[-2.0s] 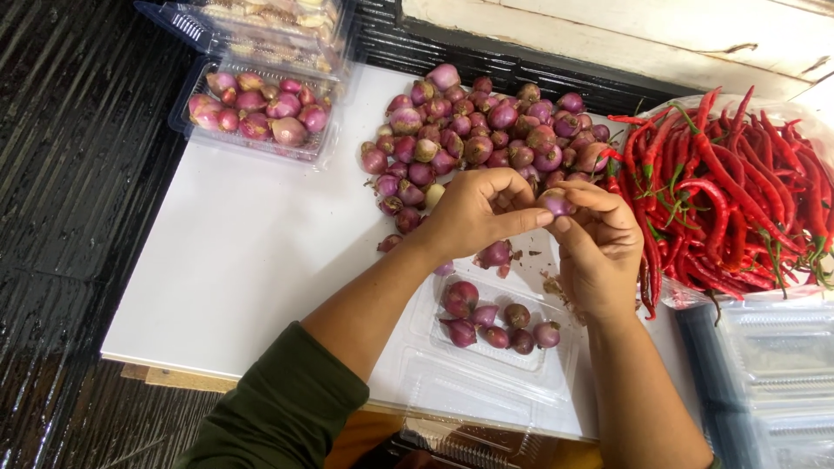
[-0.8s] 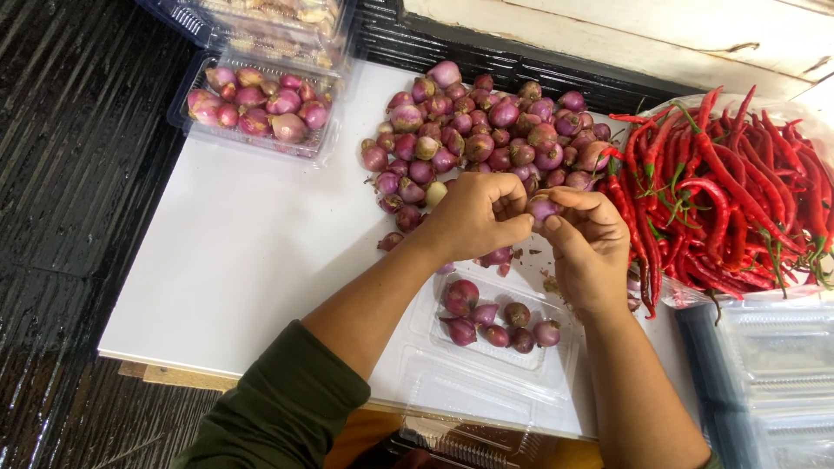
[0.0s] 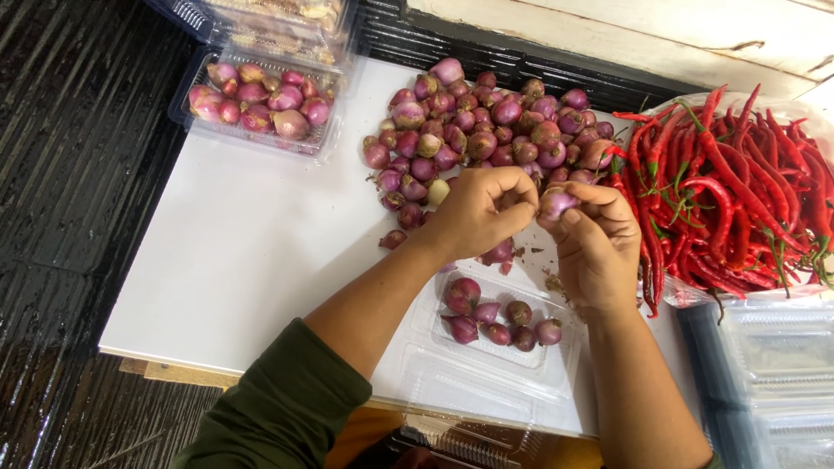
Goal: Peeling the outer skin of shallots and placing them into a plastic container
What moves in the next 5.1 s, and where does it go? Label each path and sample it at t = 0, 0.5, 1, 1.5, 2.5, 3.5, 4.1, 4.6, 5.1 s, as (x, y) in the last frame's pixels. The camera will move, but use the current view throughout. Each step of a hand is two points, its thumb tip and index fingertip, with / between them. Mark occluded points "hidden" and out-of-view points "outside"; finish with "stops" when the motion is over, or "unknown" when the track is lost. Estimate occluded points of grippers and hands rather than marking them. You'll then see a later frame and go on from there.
purple shallot: (556, 203) (564, 197) (564, 205) (546, 207) (535, 201) (532, 200) (530, 191) (530, 192) hidden
left hand: (532, 209)/(536, 212) (546, 192)/(549, 192) (556, 223)/(564, 168) (557, 230)/(552, 187) (545, 219)/(549, 191) (537, 208)/(550, 186) (540, 203)/(546, 173) (540, 205)/(549, 176) (540, 198)/(552, 203)
right hand: (566, 213)/(572, 190) (574, 205)/(584, 185) (593, 199)/(583, 178) (563, 206)/(566, 193) (555, 204)/(557, 200) (546, 206)/(553, 203) (587, 198)/(568, 211) (557, 201)/(553, 203) (549, 208)/(548, 213)

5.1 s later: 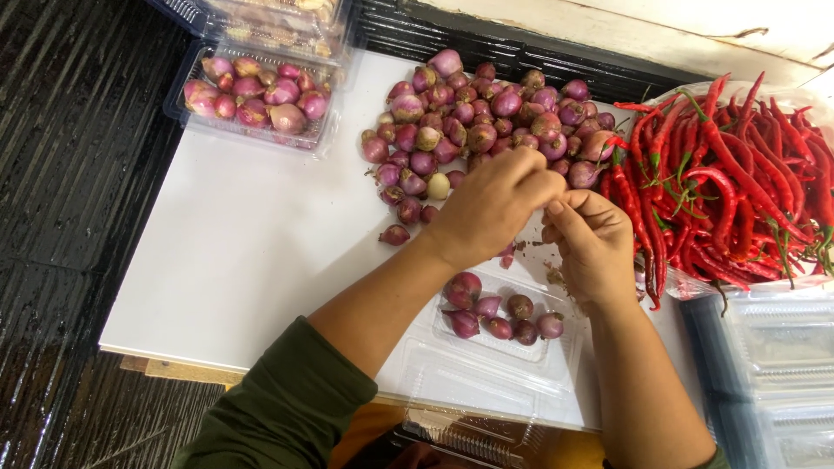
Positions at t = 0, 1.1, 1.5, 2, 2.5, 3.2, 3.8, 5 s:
purple shallot: hidden (551, 208) (544, 186) (540, 188) (529, 179) (546, 190) (545, 198) (534, 201)
left hand: (542, 191)/(553, 196) (544, 196)/(550, 203) (557, 204)/(556, 162) (549, 199)/(550, 168) (527, 191)/(544, 156) (552, 211)/(562, 172) (552, 214)/(567, 179) (531, 209)/(550, 193)
right hand: (550, 202)/(550, 207) (552, 207)/(551, 211) (589, 194)/(586, 198) (556, 195)/(566, 194) (569, 193)/(575, 188) (568, 192)/(567, 187) (548, 196)/(563, 188) (555, 198)/(554, 198)

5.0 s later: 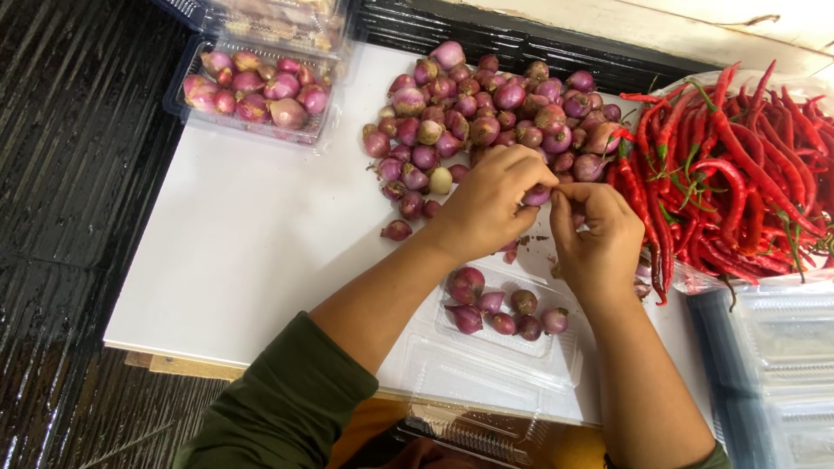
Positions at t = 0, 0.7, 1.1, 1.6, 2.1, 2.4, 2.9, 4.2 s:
purple shallot: (537, 194) (535, 186) (547, 197) (539, 193) (548, 186) (548, 190) (540, 192) (564, 176)
left hand: (534, 202)/(553, 186) (544, 193)/(559, 164) (550, 203)/(568, 181) (535, 199)/(549, 185) (556, 204)/(562, 172) (560, 209)/(563, 176) (544, 198)/(560, 180) (544, 174)/(550, 168)
right hand: (558, 192)/(558, 191) (558, 190)/(560, 183) (571, 199)/(572, 199) (550, 192)/(554, 192) (596, 184)/(573, 183) (572, 184)/(572, 188) (561, 189)/(564, 187) (583, 182)/(583, 157)

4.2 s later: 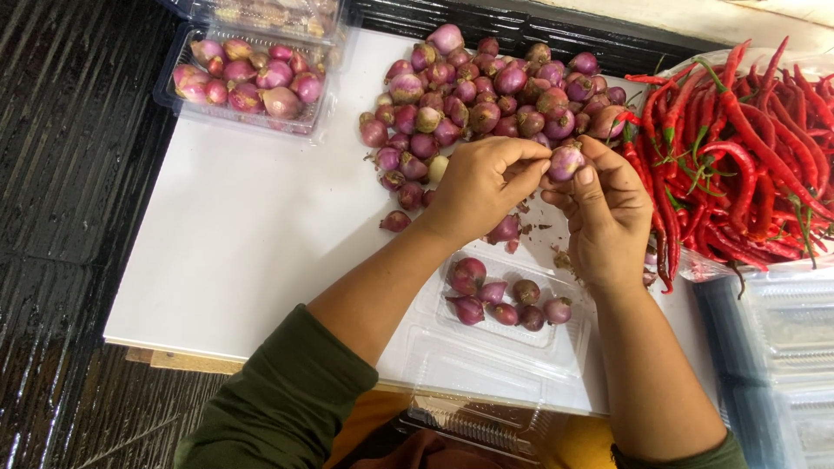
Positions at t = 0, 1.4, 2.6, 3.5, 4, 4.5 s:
purple shallot: (566, 163) (572, 186) (574, 192) (582, 190) (569, 190) (565, 172)
left hand: (545, 161)/(551, 154) (547, 169)/(545, 167) (561, 188)/(567, 181) (567, 186)/(571, 175) (542, 171)/(539, 172) (551, 191)/(562, 149)
right hand: (586, 168)/(585, 142) (595, 178)/(574, 158) (595, 167)/(576, 171) (609, 165)/(584, 169) (597, 170)/(578, 170) (589, 173)/(585, 154)

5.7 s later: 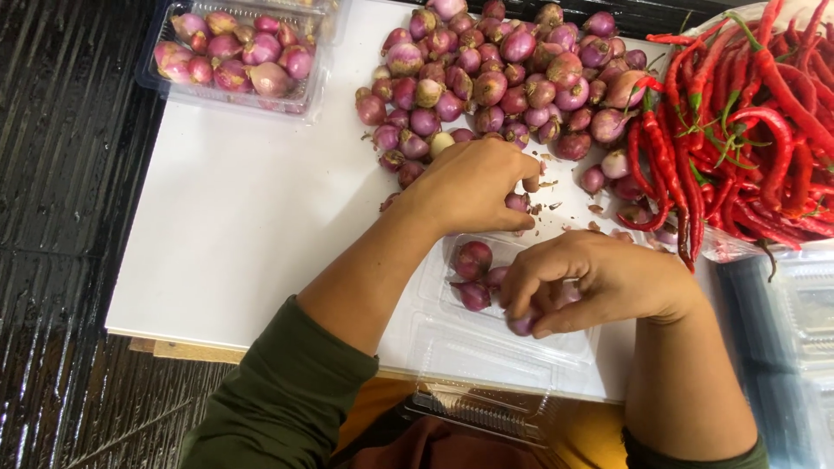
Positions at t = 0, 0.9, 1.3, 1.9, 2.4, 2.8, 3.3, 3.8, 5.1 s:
purple shallot: (525, 319) (566, 326) stops
purple shallot with brownish skin: (516, 203) (515, 203) (531, 177) (561, 152) (561, 150) (561, 150) (556, 156) (553, 162) (563, 174)
left hand: (526, 225)/(524, 194) (514, 225)/(521, 201) (535, 192)/(540, 166) (571, 174)/(578, 130) (568, 163)/(575, 134) (572, 169)/(574, 136) (571, 169)/(572, 139) (565, 173)/(567, 156) (563, 170)/(568, 161)
right hand: (532, 338)/(516, 323) (555, 338)/(551, 337) (578, 160)/(571, 147) (584, 152)/(589, 137) (606, 144)/(605, 139) (594, 146)/(602, 139) (580, 156)/(581, 151) (574, 160)/(578, 155) (586, 167)/(583, 170)

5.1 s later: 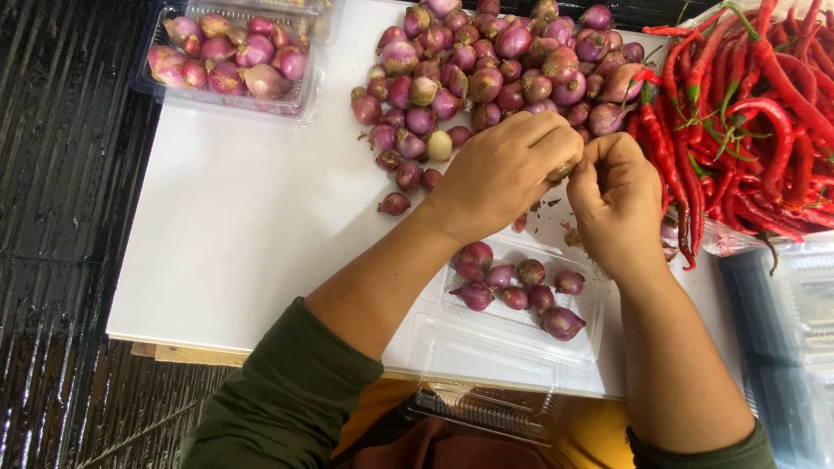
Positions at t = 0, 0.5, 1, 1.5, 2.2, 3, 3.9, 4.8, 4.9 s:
purple shallot with brownish skin: (560, 169) (552, 135) (546, 126) (559, 146) (554, 139) (560, 129) (558, 137) (558, 122) (560, 129)
left hand: (560, 165)/(565, 156) (566, 160)/(575, 98) (542, 145)/(574, 101) (565, 166)/(577, 130) (558, 155)/(561, 137) (570, 151)/(571, 117) (557, 156)/(571, 126) (556, 138)/(564, 101) (562, 148)/(567, 111)
right hand: (584, 161)/(581, 165) (595, 165)/(589, 173) (581, 175)/(590, 167) (573, 154)/(583, 140) (572, 157)/(581, 149) (590, 144)/(593, 141) (594, 152)/(593, 145) (596, 144)/(591, 151) (578, 151)/(589, 143)

